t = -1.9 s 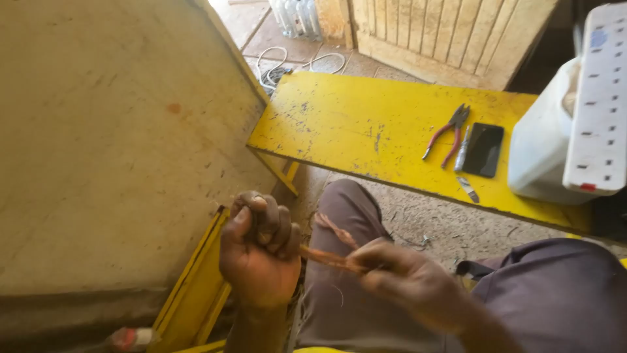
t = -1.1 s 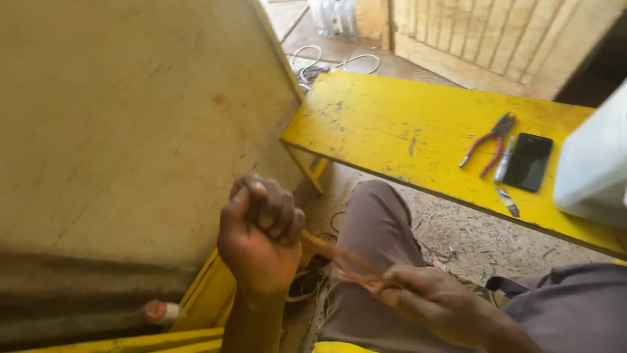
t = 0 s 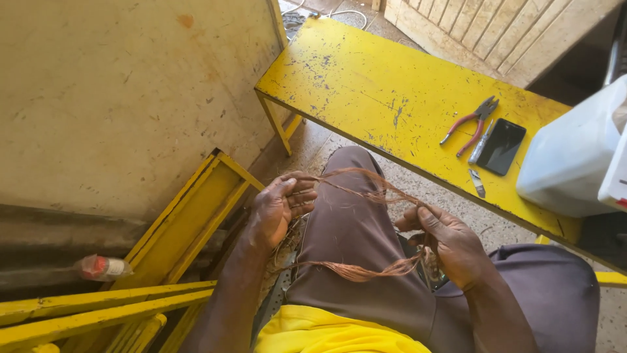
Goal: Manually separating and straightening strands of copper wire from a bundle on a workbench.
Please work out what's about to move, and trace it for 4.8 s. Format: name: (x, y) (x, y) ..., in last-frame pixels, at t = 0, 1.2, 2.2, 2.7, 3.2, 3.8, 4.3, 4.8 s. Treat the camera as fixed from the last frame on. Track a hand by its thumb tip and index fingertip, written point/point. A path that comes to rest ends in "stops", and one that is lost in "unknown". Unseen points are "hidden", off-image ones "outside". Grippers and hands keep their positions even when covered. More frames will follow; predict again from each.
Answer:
bundle of copper wire strands: (377, 196) (397, 226) (404, 213) (401, 210) (404, 202) (409, 202) (397, 202) (415, 207)
left hand: (292, 179)/(308, 178) (390, 246)/(396, 236) (413, 274)/(412, 251) (396, 222)/(405, 219) (403, 227)/(411, 214) (401, 228)/(384, 198) (392, 214)/(348, 173) (402, 217)/(355, 161)
right hand: (423, 211)/(405, 218) (418, 235)/(401, 235) (429, 212)/(419, 206) (416, 219)/(416, 216) (416, 219)/(418, 223) (399, 227)/(405, 227) (408, 225)/(391, 208) (408, 237)/(408, 226)

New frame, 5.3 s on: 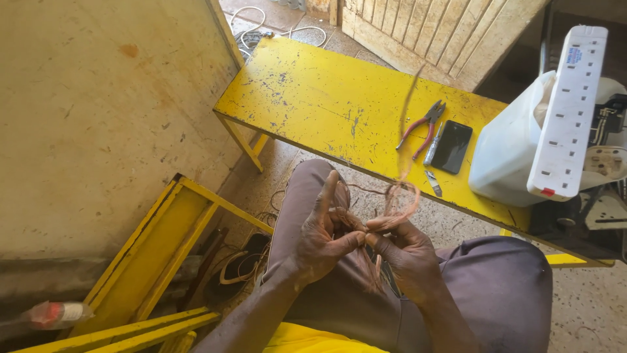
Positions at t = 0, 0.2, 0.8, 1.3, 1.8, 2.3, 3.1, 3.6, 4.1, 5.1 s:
bundle of copper wire strands: (377, 222) (377, 223) (374, 206) (373, 221) (388, 220) (402, 214) (389, 220) (387, 218) (388, 214) (384, 223)
left hand: (363, 237)/(332, 174) (356, 232)/(333, 180) (304, 183)/(294, 151) (273, 184)/(256, 166) (259, 198)/(237, 168) (287, 220)/(282, 207) (348, 306)/(382, 291) (337, 266)/(354, 242) (387, 226)/(394, 215) (372, 211)/(374, 217)
right hand: (369, 238)/(368, 226) (376, 229)/(376, 221) (390, 228)/(390, 217) (396, 228)/(400, 216) (424, 228)/(422, 219) (417, 220)/(422, 214) (405, 218)/(408, 209) (399, 218)/(403, 207) (399, 214)/(402, 203) (391, 214)/(395, 206)

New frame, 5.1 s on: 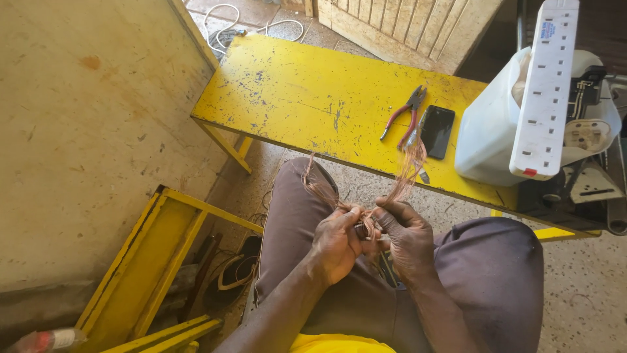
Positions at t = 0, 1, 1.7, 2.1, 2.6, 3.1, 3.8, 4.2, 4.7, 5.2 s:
bundle of copper wire strands: (370, 218) (380, 199) (371, 195) (367, 192) (376, 196) (388, 193) (393, 196) (391, 199) (386, 192) (387, 195)
left hand: (357, 207)/(359, 213) (380, 217)/(378, 217) (359, 208)/(357, 207) (358, 205)/(357, 206) (379, 222)/(375, 213) (368, 218)/(375, 209) (381, 229)/(380, 230) (370, 226)/(371, 227) (363, 216)/(362, 218) (376, 220)/(370, 220)
right hand: (376, 208)/(380, 199) (383, 207)/(381, 192) (382, 204)/(380, 197) (390, 200)/(381, 198) (381, 196)/(378, 195) (385, 191)/(379, 188) (379, 203)/(378, 196) (414, 197)/(375, 204) (409, 197)/(398, 206) (409, 194)/(401, 208)

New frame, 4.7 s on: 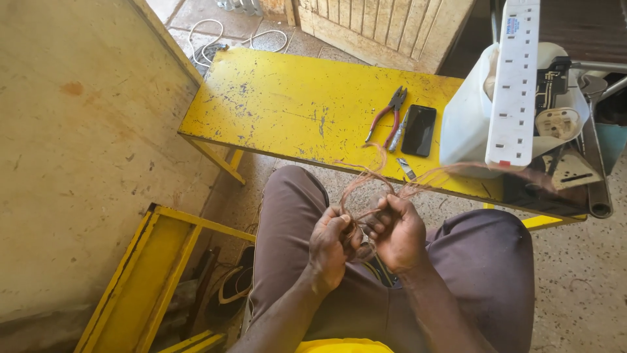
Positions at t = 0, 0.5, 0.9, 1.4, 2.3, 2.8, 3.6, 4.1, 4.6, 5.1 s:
bundle of copper wire strands: (368, 191) (369, 195) (376, 194) (379, 200) (379, 203) (370, 206) (377, 213) (366, 203) (362, 199) (356, 196)
left hand: (348, 217)/(347, 219) (360, 220)/(355, 220) (354, 223)/(345, 228) (354, 222)/(351, 220) (349, 217)/(342, 211) (334, 215)/(332, 203) (352, 230)/(351, 227) (321, 214)/(325, 187) (331, 214)/(328, 207) (338, 214)/(336, 204)
right hand: (391, 194)/(381, 204) (391, 192)/(384, 206) (392, 211)/(381, 219) (413, 185)/(397, 191) (417, 188)/(414, 199) (399, 189)/(399, 170) (427, 178)/(413, 171) (419, 189)/(411, 194) (439, 183)/(418, 180) (365, 208)/(362, 208)

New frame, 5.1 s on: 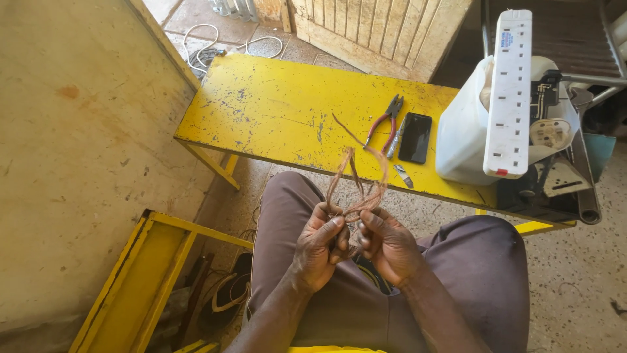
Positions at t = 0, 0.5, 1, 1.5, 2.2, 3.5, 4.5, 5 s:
bundle of copper wire strands: (358, 201) (360, 201) (371, 207) (364, 200) (353, 198) (363, 201) (366, 213) (369, 214)
left hand: (339, 218)/(337, 209) (335, 213)/(334, 207) (354, 226)/(359, 230) (351, 221)/(354, 223) (346, 216)/(342, 221) (343, 216)/(337, 197) (354, 231)/(353, 229) (333, 220)/(334, 219)
right hand: (366, 213)/(363, 212) (345, 229)/(350, 222) (361, 215)/(367, 211) (355, 225)/(345, 216) (363, 206)/(349, 220) (381, 203)/(366, 211) (380, 207)/(372, 202) (398, 216)/(395, 216)

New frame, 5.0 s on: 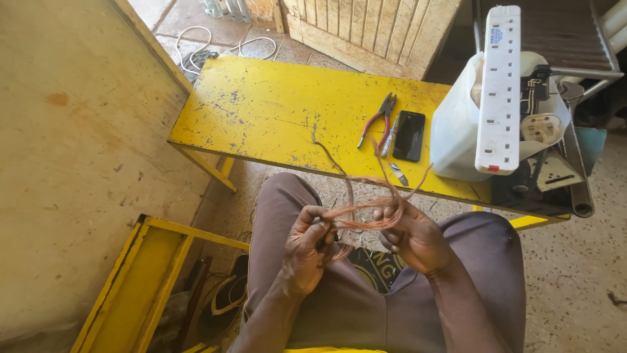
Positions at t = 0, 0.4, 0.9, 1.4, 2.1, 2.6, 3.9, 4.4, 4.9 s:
bundle of copper wire strands: (362, 214) (374, 227) (362, 211) (366, 219) (386, 234) (383, 235) (360, 199) (370, 204) (370, 211)
left hand: (327, 221)/(328, 220) (350, 237)/(357, 241) (328, 223)/(328, 221) (335, 227)/(336, 229) (353, 246)/(359, 251) (362, 247)/(346, 246) (341, 208)/(339, 208) (338, 213)/(341, 210) (325, 208)/(328, 204)
right hand: (392, 215)/(389, 216) (396, 197)/(386, 198) (384, 206)/(385, 208) (387, 208)/(411, 197) (408, 209)/(403, 216) (421, 210)/(432, 231) (365, 225)/(361, 217) (427, 187)/(408, 177) (442, 217)/(425, 221)

